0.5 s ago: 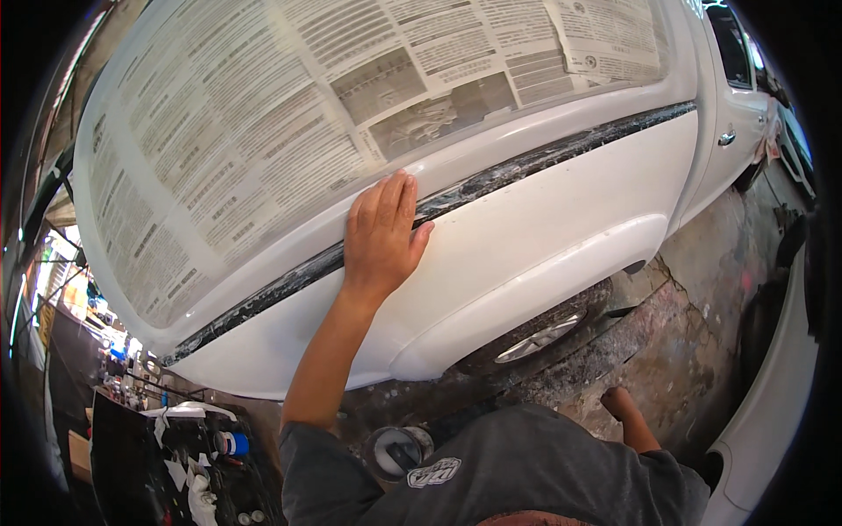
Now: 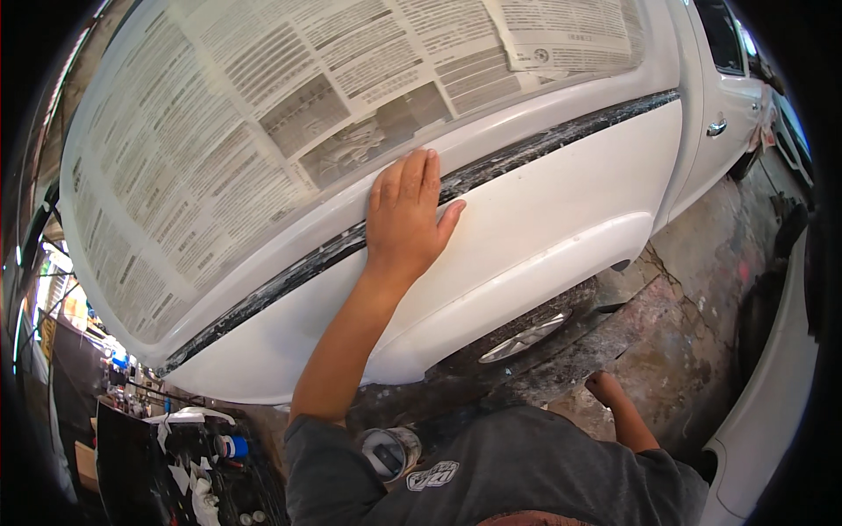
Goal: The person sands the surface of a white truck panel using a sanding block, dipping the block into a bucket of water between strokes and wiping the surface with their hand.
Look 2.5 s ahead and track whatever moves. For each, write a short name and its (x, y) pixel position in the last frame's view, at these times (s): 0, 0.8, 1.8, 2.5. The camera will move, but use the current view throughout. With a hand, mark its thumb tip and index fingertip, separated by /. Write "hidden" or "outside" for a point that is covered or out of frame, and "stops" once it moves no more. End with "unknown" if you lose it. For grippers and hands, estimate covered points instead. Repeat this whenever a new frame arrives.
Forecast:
small sanding block: (592, 381) (612, 438) (612, 428) (629, 395)
left hand: (459, 204)/(434, 154) (606, 143)/(591, 96) (520, 189)/(512, 135) (556, 162)/(565, 117)
right hand: (588, 384)/(590, 384) (607, 438)/(607, 439) (607, 432)/(608, 432) (625, 395)/(625, 396)

